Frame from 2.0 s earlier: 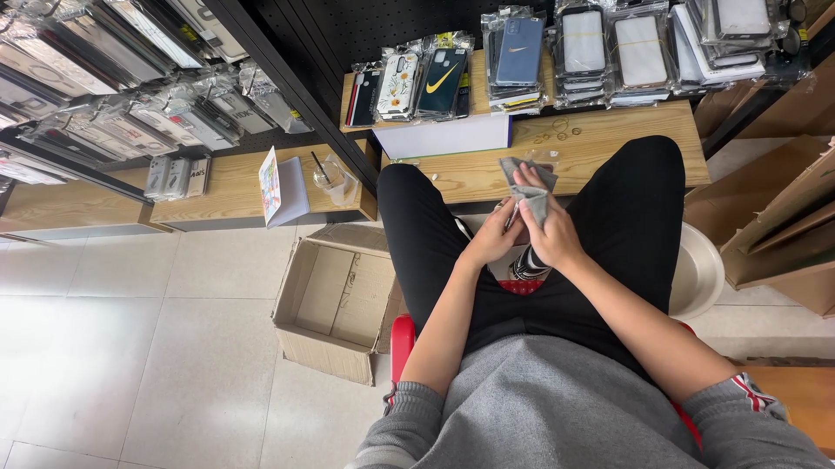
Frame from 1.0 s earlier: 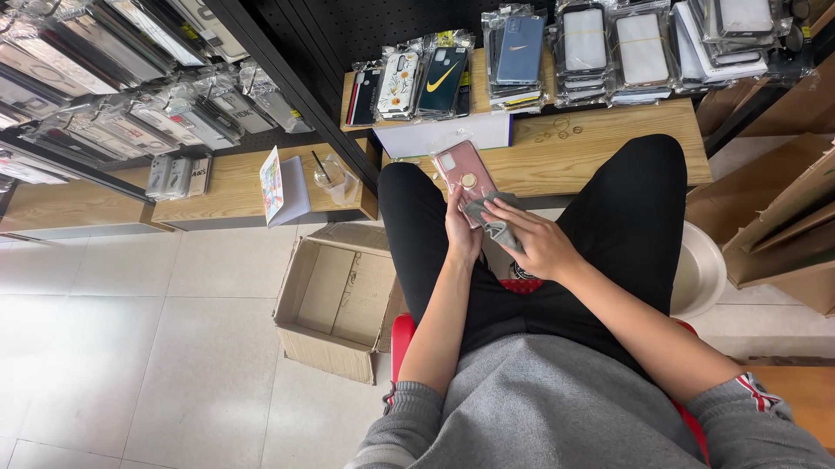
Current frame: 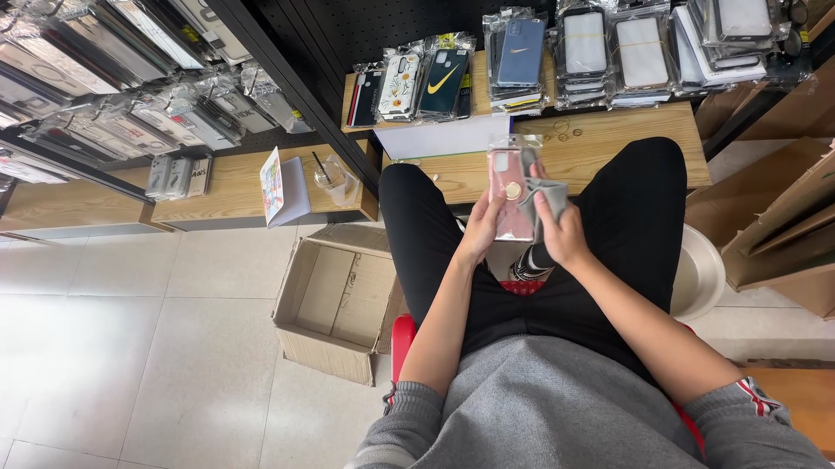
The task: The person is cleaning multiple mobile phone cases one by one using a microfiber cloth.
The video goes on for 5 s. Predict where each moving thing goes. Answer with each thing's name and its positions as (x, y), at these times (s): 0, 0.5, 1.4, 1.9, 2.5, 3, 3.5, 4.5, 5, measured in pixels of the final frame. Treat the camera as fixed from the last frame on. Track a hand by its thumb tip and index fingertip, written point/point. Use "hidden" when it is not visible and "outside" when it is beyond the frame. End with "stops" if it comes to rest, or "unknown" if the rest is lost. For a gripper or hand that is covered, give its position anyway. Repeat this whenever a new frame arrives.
pink phone case with ring holder in plastic sleeve: (513, 193) (505, 195) (513, 205) (478, 188) (493, 195) (480, 179) (473, 179) (461, 177) (509, 173)
grey microfiber cloth: (548, 199) (537, 210) (515, 211) (521, 219) (536, 211) (547, 201) (534, 211) (520, 220) (526, 202)
left hand: (510, 187)/(514, 176) (503, 189)/(484, 169) (505, 184)/(514, 188) (454, 182)/(482, 176) (470, 181)/(494, 182) (497, 188)/(473, 178) (514, 190)/(473, 179) (503, 189)/(462, 177) (527, 222)/(502, 163)
right hand: (536, 197)/(529, 171) (518, 194)/(513, 203) (512, 220)/(504, 190) (525, 197)/(525, 184) (521, 190)/(523, 212) (554, 180)/(564, 193) (530, 200)/(536, 232) (504, 202)/(501, 215) (503, 205)/(513, 182)

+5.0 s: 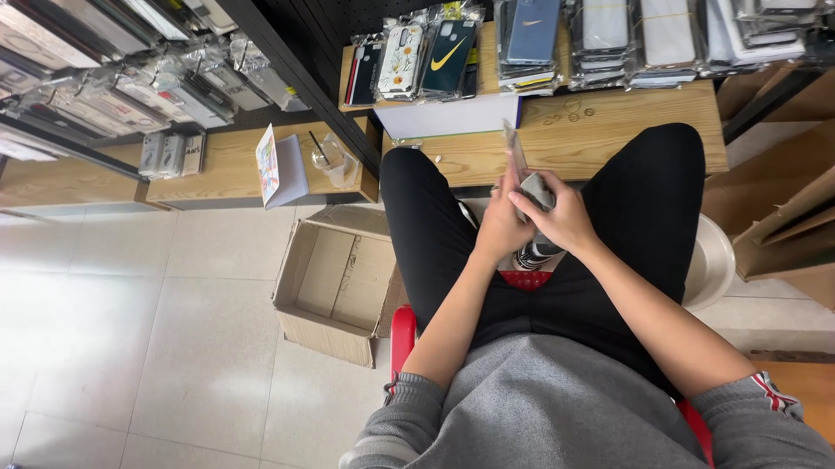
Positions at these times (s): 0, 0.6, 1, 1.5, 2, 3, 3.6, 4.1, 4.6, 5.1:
pink phone case with ring holder in plastic sleeve: (517, 163) (525, 171) (388, 140) (395, 161) (406, 169) stops
grey microfiber cloth: (535, 195) (560, 187) (535, 168) (537, 179) (538, 192) (549, 196) (563, 192) (525, 215) (544, 193) (566, 178)
black phone case with red and white stripe in plastic sleeve: (363, 73) (363, 73) (363, 73) (363, 73) (363, 73) (358, 124) (525, 196) (517, 189) (526, 195) (535, 201)
left hand: (535, 216)/(510, 152) (510, 190)/(505, 180) (383, 155)/(383, 155) (391, 169)/(382, 167) (386, 161)/(377, 158) (381, 136)/(370, 133) (506, 186)/(539, 195) (498, 186)/(518, 192) (507, 189)/(527, 193) (523, 192)/(531, 191)
right hand: (510, 198)/(522, 173) (534, 149)/(537, 156) (517, 138)/(520, 144) (517, 153)/(524, 163) (531, 175)/(522, 178) (539, 188)/(556, 172) (547, 186)/(564, 185) (521, 221)/(514, 208) (533, 189)/(537, 186) (554, 175)/(560, 172)

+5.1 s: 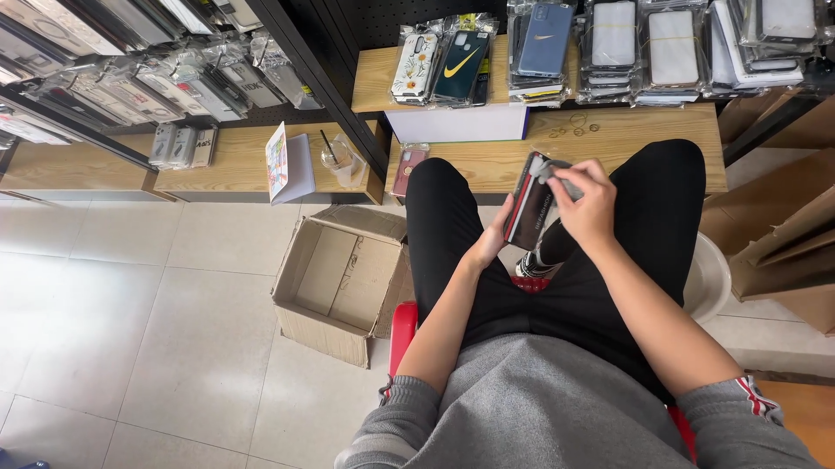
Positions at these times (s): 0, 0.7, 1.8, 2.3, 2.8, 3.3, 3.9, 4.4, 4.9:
grey microfiber cloth: (561, 181) (546, 188) (558, 181) (532, 196) (514, 213) (545, 185) (563, 178) (570, 176) (520, 204)
black phone case with red and white stripe in plastic sleeve: (531, 202) (529, 201) (533, 209) (515, 191) (494, 184) (517, 194) (526, 198) (533, 204) (499, 184)
left hand: (519, 190)/(528, 192) (503, 185)/(523, 192) (507, 184)/(535, 190) (482, 184)/(512, 185) (459, 181)/(488, 175) (479, 185)/(515, 184) (514, 188)/(529, 190) (520, 196)/(526, 195) (483, 181)/(504, 184)
right hand: (550, 178)/(556, 175) (537, 189)/(539, 188) (545, 178)/(552, 179) (523, 200)/(522, 200) (508, 218)/(507, 219) (535, 188)/(538, 187) (551, 176)/(556, 174) (557, 170)/(562, 169) (515, 207)/(514, 205)

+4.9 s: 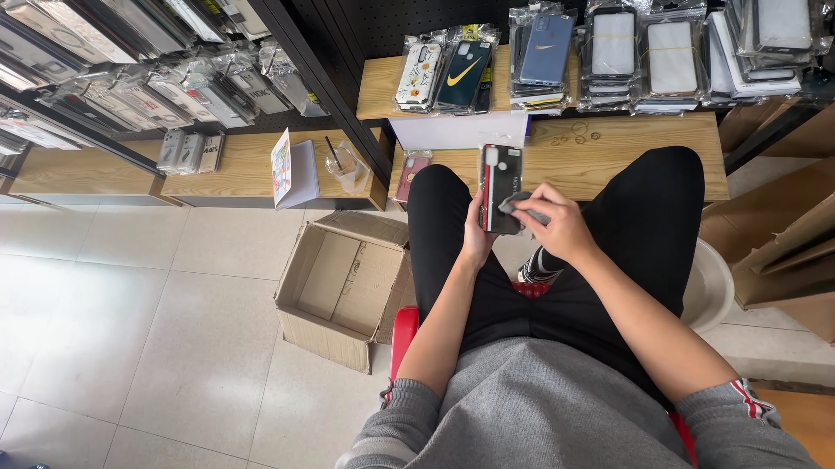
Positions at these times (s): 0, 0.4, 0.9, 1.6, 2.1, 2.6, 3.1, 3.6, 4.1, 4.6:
grey microfiber cloth: (522, 208) (558, 184) (535, 197) (544, 195) (526, 214) (546, 195) (562, 187) (524, 215) (550, 188) (512, 219)
black phone case with red and white stripe in plastic sleeve: (501, 189) (526, 203) (512, 193) (509, 192) (494, 189) (523, 198) (532, 206) (525, 196) (530, 209) (512, 193)
left hand: (485, 185)/(506, 189) (509, 196)/(525, 201) (493, 187)/(517, 190) (487, 188)/(513, 190) (473, 191)/(495, 189) (494, 188)/(523, 185) (506, 195)/(535, 193) (496, 195)/(527, 201) (494, 195)/(537, 196) (468, 189)/(507, 183)
right hand: (517, 211)/(516, 209) (548, 181)/(553, 181) (528, 200)/(529, 200) (536, 194)/(540, 193) (513, 217)/(516, 213) (537, 195)/(540, 194) (555, 182)/(554, 183) (516, 214)/(511, 214) (539, 189)/(543, 191) (506, 222)/(508, 222)

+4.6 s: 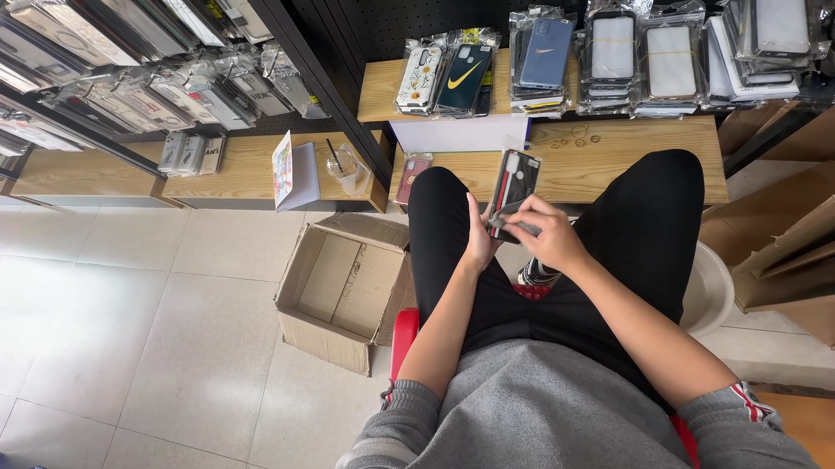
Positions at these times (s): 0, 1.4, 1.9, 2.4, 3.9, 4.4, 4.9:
grey microfiber cloth: (513, 221) (527, 211) (542, 203) (532, 210) (548, 197) (558, 191) (527, 217)
left hand: (468, 192)/(508, 186) (512, 205)/(525, 209) (513, 201)/(508, 186) (502, 192)/(510, 186) (506, 187)/(518, 186) (514, 191)/(529, 199) (497, 196)/(511, 200)
right hand: (507, 225)/(509, 225) (518, 209)/(517, 206) (529, 203)/(530, 200) (524, 211)/(521, 207) (536, 198)/(539, 196) (547, 191)/(549, 189) (519, 219)/(518, 218)

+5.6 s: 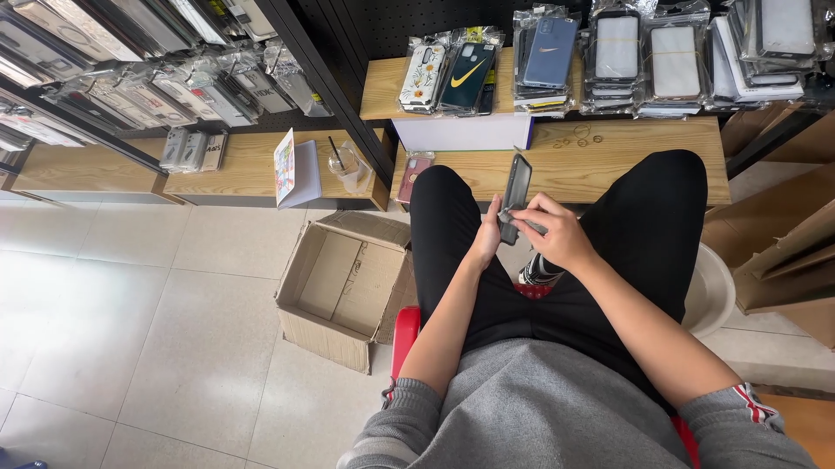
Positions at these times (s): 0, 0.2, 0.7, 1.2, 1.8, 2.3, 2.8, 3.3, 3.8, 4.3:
grey microfiber cloth: (522, 220) (543, 200) (520, 218) (564, 188) (551, 197) (528, 215) (569, 195) (538, 220) (559, 194) (564, 192)
black phone case with red and white stripe in plastic sleeve: (515, 198) (533, 213) (524, 205) (535, 214) (526, 202) (496, 191) (525, 204) (494, 190) (528, 203) (534, 210)
left hand: (500, 191)/(516, 193) (516, 202)/(534, 204) (489, 188)/(521, 200) (520, 190)/(545, 196) (515, 192)/(518, 191) (482, 188)/(480, 182) (509, 202)/(518, 194) (483, 183)/(499, 186) (523, 195)/(523, 187) (514, 187)/(533, 195)
right hand: (516, 220)/(513, 220) (535, 197)/(536, 198) (513, 222)/(512, 220) (555, 186)/(560, 185) (540, 196)/(541, 195) (520, 216)/(518, 213) (559, 179)/(565, 180) (522, 215)/(525, 211) (546, 194)/(548, 191) (548, 189)/(553, 188)

